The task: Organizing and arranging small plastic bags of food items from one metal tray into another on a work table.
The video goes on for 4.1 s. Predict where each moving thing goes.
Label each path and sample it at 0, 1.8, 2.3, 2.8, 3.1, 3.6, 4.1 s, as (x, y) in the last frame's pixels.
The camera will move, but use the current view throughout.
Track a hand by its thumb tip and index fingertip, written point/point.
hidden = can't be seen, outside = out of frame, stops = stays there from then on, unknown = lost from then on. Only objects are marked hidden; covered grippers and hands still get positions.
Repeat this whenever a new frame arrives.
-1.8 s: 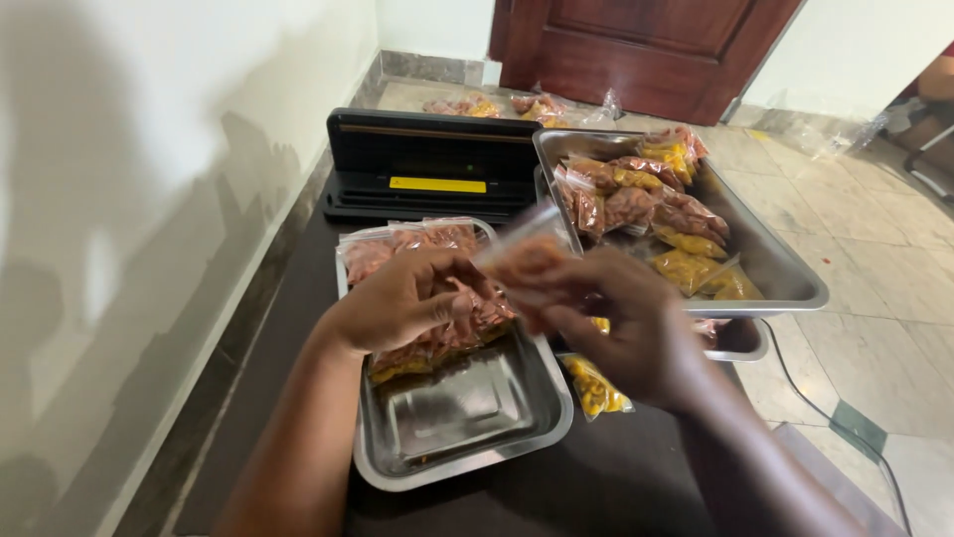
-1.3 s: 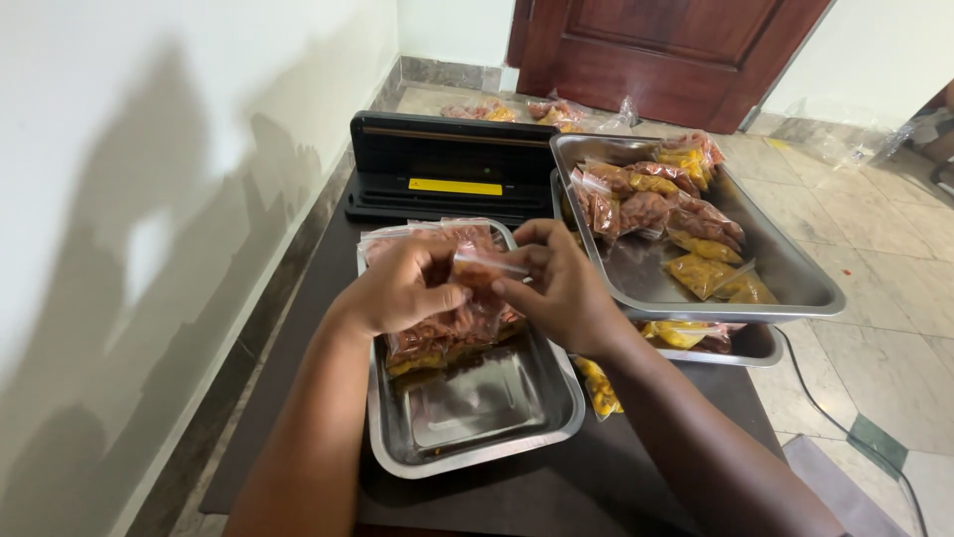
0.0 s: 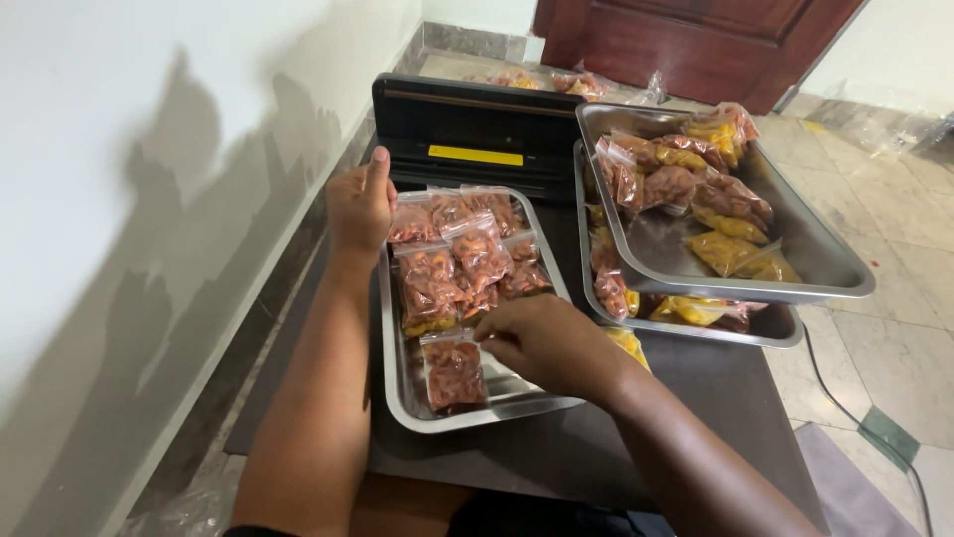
small zip bag of dark red snacks: (453, 373) (433, 384) stops
small zip bag of yellow snacks: (628, 346) (628, 346) (628, 346) (628, 346) (628, 346) (625, 323) (453, 201)
left hand: (383, 146)/(394, 203) (383, 165)/(404, 214) (385, 158)/(405, 212) (378, 154)/(401, 212) (399, 160)/(406, 218) (463, 248)/(482, 269) (449, 203)/(454, 202)
right hand: (483, 344)/(473, 340) (665, 291)/(646, 276) unknown

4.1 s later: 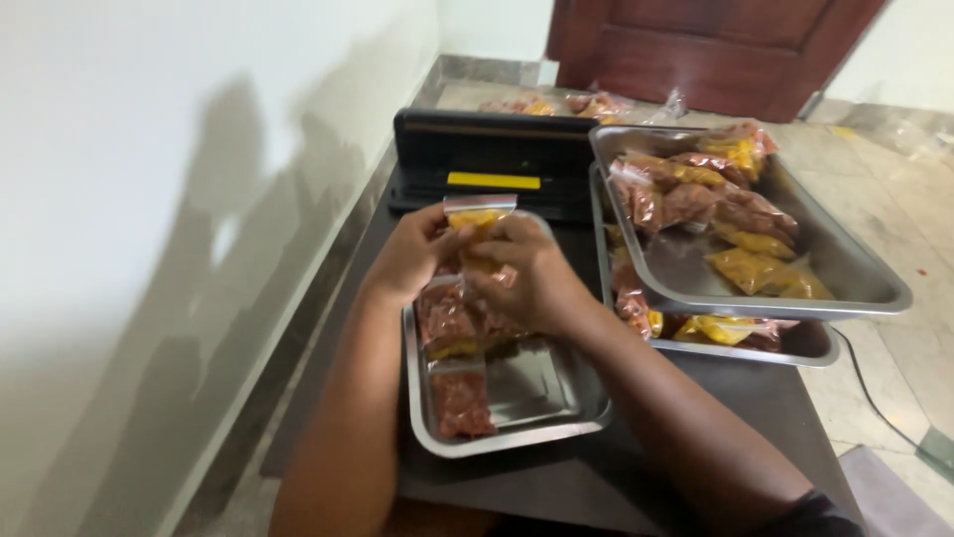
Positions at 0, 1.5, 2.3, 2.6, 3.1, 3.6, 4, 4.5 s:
small zip bag of yellow snacks: (479, 227) (492, 308) (456, 395) stops
small zip bag of red snacks: (498, 276) (498, 276) (498, 276) (481, 281) (473, 308) stops
small zip bag of red snacks: (641, 200) (641, 200) (641, 200) (641, 200) (641, 200) (641, 200) (639, 200) (543, 204)
left hand: (475, 228)/(479, 227) (466, 233)/(466, 204) (419, 185)/(424, 192) (423, 187)/(434, 197) (422, 191)/(435, 197) (413, 189)/(431, 196) (421, 192)/(434, 198) (468, 245)/(494, 221)
right hand: (465, 276)/(472, 257) (514, 307)/(509, 291) (481, 373)/(466, 374) (505, 314)/(489, 285) (484, 352)/(475, 322) (649, 187)/(642, 147) (643, 244)/(645, 204) (557, 185)/(556, 218)

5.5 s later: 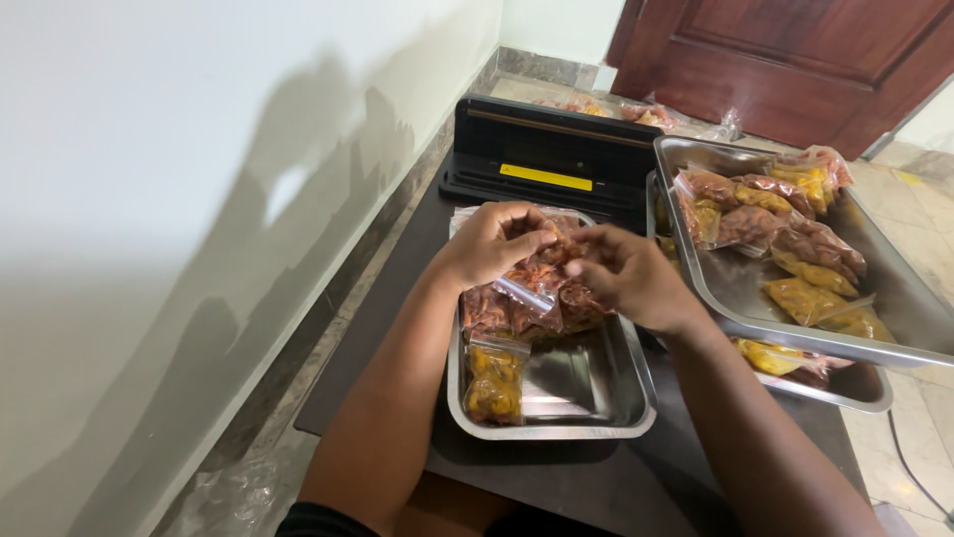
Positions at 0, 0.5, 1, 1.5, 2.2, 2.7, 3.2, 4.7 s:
small zip bag of red snacks: (540, 272) (564, 231) (563, 238) (584, 252) (578, 301) (587, 304) stops
small zip bag of red snacks: (689, 204) (689, 204) (689, 204) (689, 204) (689, 204) (689, 204) (688, 213) (549, 235)
left hand: (553, 240)/(553, 241) (546, 251)/(557, 235) (535, 225)/(557, 199) (553, 250)/(551, 213) (528, 217)/(526, 195) (533, 226)/(538, 206) (525, 228)/(526, 187) (555, 255)/(539, 257)
right hand: (568, 274)/(568, 239) (596, 238)/(589, 219) (568, 263)/(582, 248) (581, 277)/(593, 261) (572, 297)/(566, 289) (611, 275)/(596, 258) (671, 251)/(670, 199) (569, 230)/(560, 239)

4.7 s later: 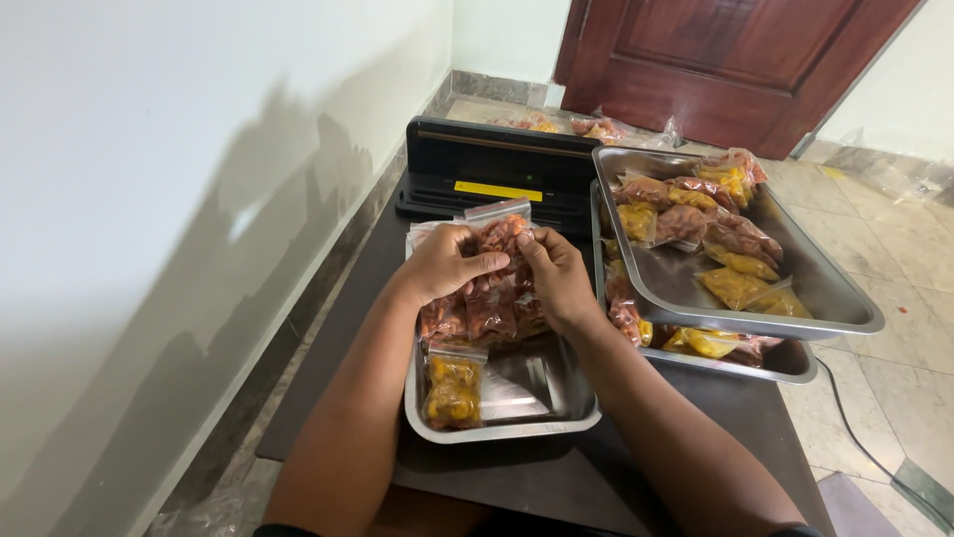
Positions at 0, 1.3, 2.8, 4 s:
small zip bag of red snacks: (498, 243) (495, 256) (449, 382) (449, 382)
small zip bag of red snacks: (745, 236) (745, 236) (745, 236) (683, 174)
left hand: (507, 262)/(492, 265) (493, 257)/(490, 254) (442, 189)/(444, 229) (462, 268)/(515, 275)
right hand: (519, 237)/(513, 247) (503, 257)/(527, 237) (571, 265)/(564, 235) (697, 218)/(690, 186)

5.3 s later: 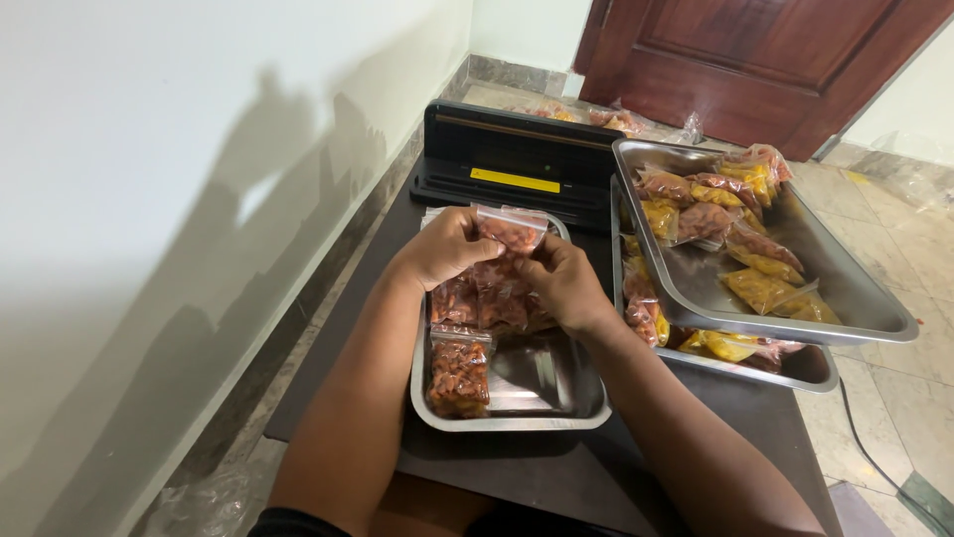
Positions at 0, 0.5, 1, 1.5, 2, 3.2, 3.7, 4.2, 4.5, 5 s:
small zip bag of red snacks: (507, 246) (514, 257) (459, 365) stops
small zip bag of red snacks: (760, 158) (760, 158) (760, 158) (760, 158) (760, 158) hidden hidden hidden (745, 200) (706, 275)
small zip bag of bright yellow snacks: (751, 179) (751, 179) (751, 179) (751, 179) (751, 179) hidden hidden (787, 211) (800, 237) (800, 237)
left hand: (519, 257)/(512, 247) (508, 238)/(507, 239) (462, 175)/(481, 205) (467, 179)/(479, 211) (471, 178)/(480, 213) (453, 177)/(469, 209) stops
right hand: (510, 264)/(506, 255) (524, 256)/(531, 229) (461, 351)/(466, 353) (469, 354)/(452, 342) (485, 359)/(503, 366) (683, 161)/(720, 111) (686, 183)/(738, 168) (712, 195)/(742, 189) (736, 220)/(744, 198) (722, 273)/(716, 255)

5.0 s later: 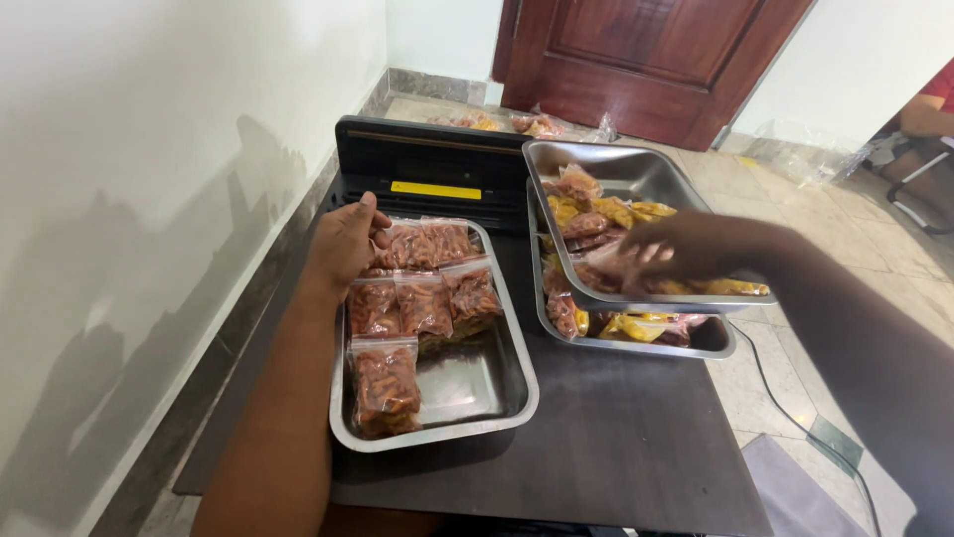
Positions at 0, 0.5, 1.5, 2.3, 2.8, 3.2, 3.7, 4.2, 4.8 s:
small zip bag of yellow snacks: (613, 212) (612, 213) (495, 191) (445, 277) (433, 270) (408, 234) (427, 263) (423, 259) (456, 290)
left hand: (367, 193)/(388, 223) (370, 193)/(391, 224) (412, 256)/(431, 232) (442, 283)/(445, 272) (428, 264)/(434, 258) (401, 223)/(410, 210) (424, 240)/(423, 244) (425, 246)/(429, 238) (422, 244)/(427, 269)
right hand: (631, 262)/(626, 245) (611, 243)/(596, 199) (518, 191)/(501, 191) (445, 271)/(444, 253) (447, 282)/(460, 228) (443, 348)/(435, 300) (433, 343)/(436, 311) (444, 322)/(440, 311) (463, 284)/(466, 237)

